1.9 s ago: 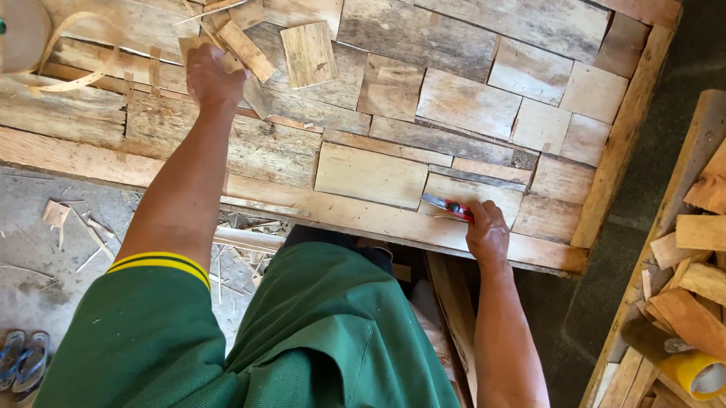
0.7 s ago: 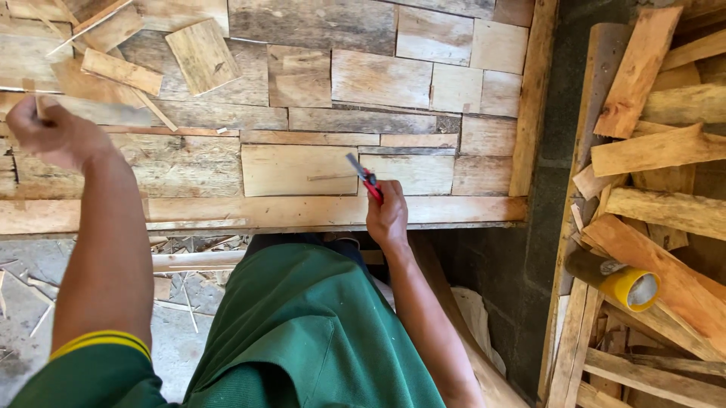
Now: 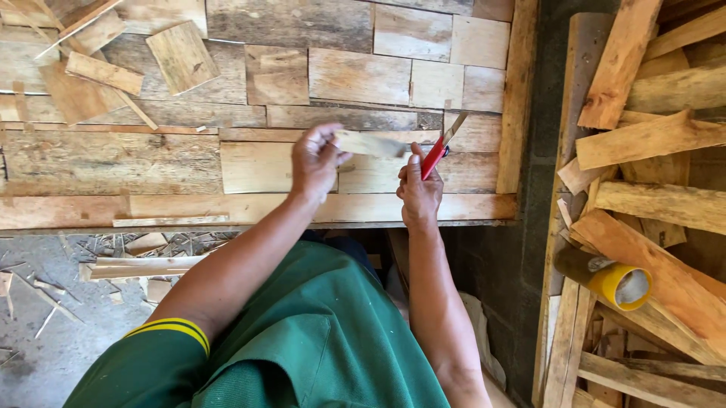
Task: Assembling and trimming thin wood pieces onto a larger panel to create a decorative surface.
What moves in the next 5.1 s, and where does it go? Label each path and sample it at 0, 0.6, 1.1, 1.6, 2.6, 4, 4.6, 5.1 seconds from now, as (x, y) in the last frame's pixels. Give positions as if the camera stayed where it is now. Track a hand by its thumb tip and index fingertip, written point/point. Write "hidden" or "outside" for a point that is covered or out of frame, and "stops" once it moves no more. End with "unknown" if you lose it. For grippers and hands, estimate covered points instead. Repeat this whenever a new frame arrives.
red utility knife: (438, 152) (486, 158) (513, 129) (500, 119) (490, 115) (456, 131) stops
short gray-stained veneer piece: (370, 144) (433, 157) (465, 130) (458, 124) (458, 123) (457, 118) stops
left hand: (339, 138)/(342, 128) (407, 157)/(408, 154) (417, 150)/(421, 139) (419, 148)/(424, 133) (423, 146)/(426, 136) (431, 146)/(430, 133) (432, 141)/(441, 123) (433, 147)/(436, 126)
right hand: (412, 156)/(411, 145) (456, 160)/(464, 159) (490, 134)/(496, 135) (480, 126)/(487, 129) (474, 130)/(481, 132) (457, 158)/(466, 127) stops

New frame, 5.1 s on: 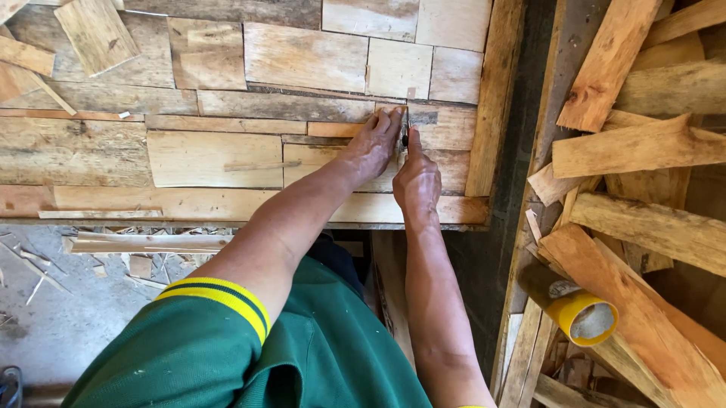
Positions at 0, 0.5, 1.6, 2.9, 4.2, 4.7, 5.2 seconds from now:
red utility knife: (405, 135) (406, 138) (458, 93) (480, 198) (254, 156) (241, 164) (248, 169)
short gray-stained veneer piece: (417, 117) (418, 111) (422, 114) (430, 198) (225, 125) stops
left hand: (383, 152)/(389, 127) (382, 149)/(390, 122) (383, 149)/(397, 131) (385, 147)/(398, 127) (61, 108)/(62, 106) (55, 88)/(28, 84) outside
right hand: (409, 161)/(415, 129) (409, 172)/(415, 139) (441, 113)/(451, 112) (447, 201)/(458, 201) (246, 177)/(252, 174) (237, 185)/(242, 182) (245, 187)/(250, 183)

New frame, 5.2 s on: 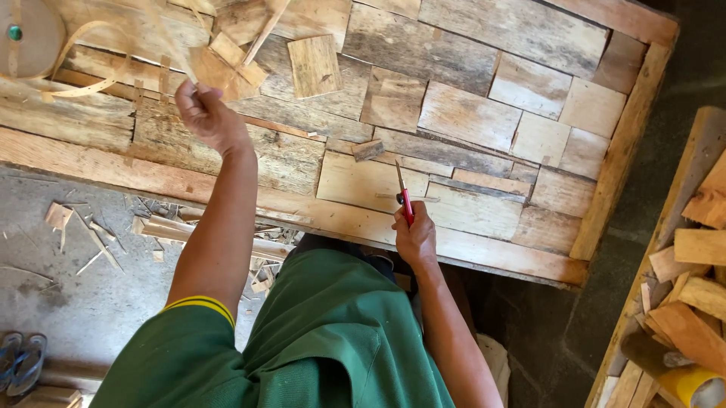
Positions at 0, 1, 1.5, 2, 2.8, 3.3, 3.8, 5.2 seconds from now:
red utility knife: (405, 199) (481, 248) (515, 271) (524, 269) (558, 255) (553, 249) (555, 252) (503, 260)
long thin veneer strip: (172, 48) (448, 231) (487, 247) (493, 260) (523, 255) (520, 253) (515, 254) (442, 245)
left hand: (200, 84)/(201, 80) (427, 229)/(442, 226) (485, 226)/(481, 226) (505, 243)/(503, 244) (532, 230)/(529, 231) (533, 224)/(533, 228) (533, 223)/(536, 226) (489, 234)/(487, 233)
right hand: (399, 214)/(402, 212) (474, 249)/(479, 244) (504, 271)/(508, 268) (497, 268)/(498, 268) (535, 260)/(534, 257) (532, 256)/(531, 253) (537, 259)/(536, 254) (505, 279)/(511, 260)

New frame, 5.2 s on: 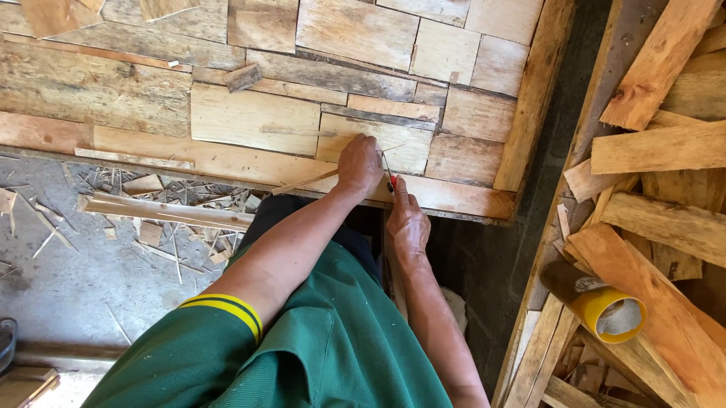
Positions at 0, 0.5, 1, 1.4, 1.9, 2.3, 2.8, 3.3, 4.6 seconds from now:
red utility knife: (390, 179) (391, 181) (416, 187) (436, 157) (420, 161) (483, 113) (461, 89) (455, 93) (452, 93)
long thin veneer strip: (335, 173) (332, 173) (330, 170) (333, 179) (329, 184) (316, 134) (305, 117) stops
left hand: (376, 152)/(374, 152) (374, 151)/(373, 152) (374, 150)/(373, 152) (390, 173)/(391, 174) (393, 156)/(393, 159) (379, 142)/(377, 133) (422, 138)/(422, 123) (419, 147)/(431, 126) (423, 147)/(430, 127)
right hand: (395, 200)/(399, 178) (398, 205)/(399, 181) (412, 199)/(424, 180) (413, 164)/(413, 167) (403, 159)/(409, 163) (469, 119)/(475, 125) (458, 111)/(459, 105) (454, 109)/(456, 105) (450, 111)/(451, 100)

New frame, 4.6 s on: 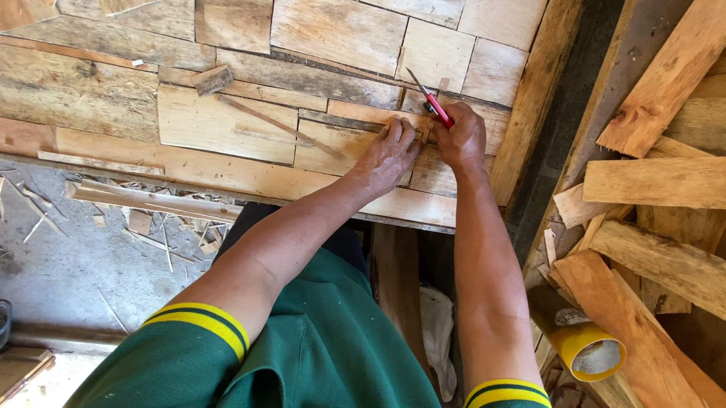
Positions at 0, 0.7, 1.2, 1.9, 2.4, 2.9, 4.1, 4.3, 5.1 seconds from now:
red utility knife: (433, 104) (442, 98) (444, 97) (467, 139) (472, 177) (442, 183) outside (212, 21) (138, 96)
left hand: (401, 160)/(410, 140) (402, 158)/(413, 137) (402, 158)/(415, 128) (401, 157)/(418, 129) (397, 151)/(417, 119) (326, 172)/(327, 144) (32, 167)/outside (14, 172)/outside (115, 124)/(139, 116)
right hand: (430, 124)/(432, 112) (434, 119)/(439, 109) (434, 118)/(440, 112) (447, 152)/(452, 152) (448, 183)/(454, 182) (427, 187)/(438, 183) (186, 23)/outside (212, 35)/(215, 15) (139, 115)/(147, 89)

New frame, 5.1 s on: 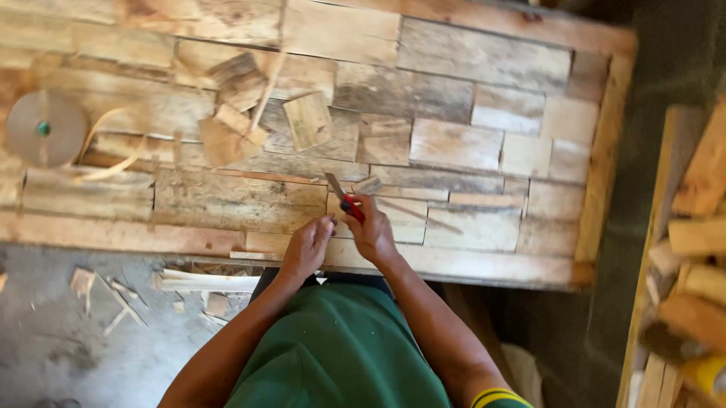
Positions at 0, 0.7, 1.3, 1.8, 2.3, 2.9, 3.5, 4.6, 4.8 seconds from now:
red utility knife: (348, 204) (344, 225) (318, 229) (282, 224) (212, 220) (189, 210) (202, 204) (298, 157) (289, 162)
yellow cylindrical container: (690, 360) (690, 360) (687, 330) (657, 314) (389, 180) (169, 57) (188, 58) (200, 60) (200, 60)
left hand: (329, 223)/(333, 217) (344, 212)/(349, 218) (312, 215)/(317, 218) (301, 222)/(292, 230) (226, 216)/(231, 224) (200, 208)/(208, 216) (211, 195)/(220, 208) (207, 158)/(200, 143) (209, 157)/(209, 158)
right hand: (347, 216)/(354, 199) (601, 291)/(649, 325) (682, 315)/(705, 359) (641, 300)/(682, 326) (384, 183)/(443, 172) (177, 77)/(192, 22) (187, 83)/(199, 22) (298, 167)/(306, 154) (297, 173)/(300, 159)

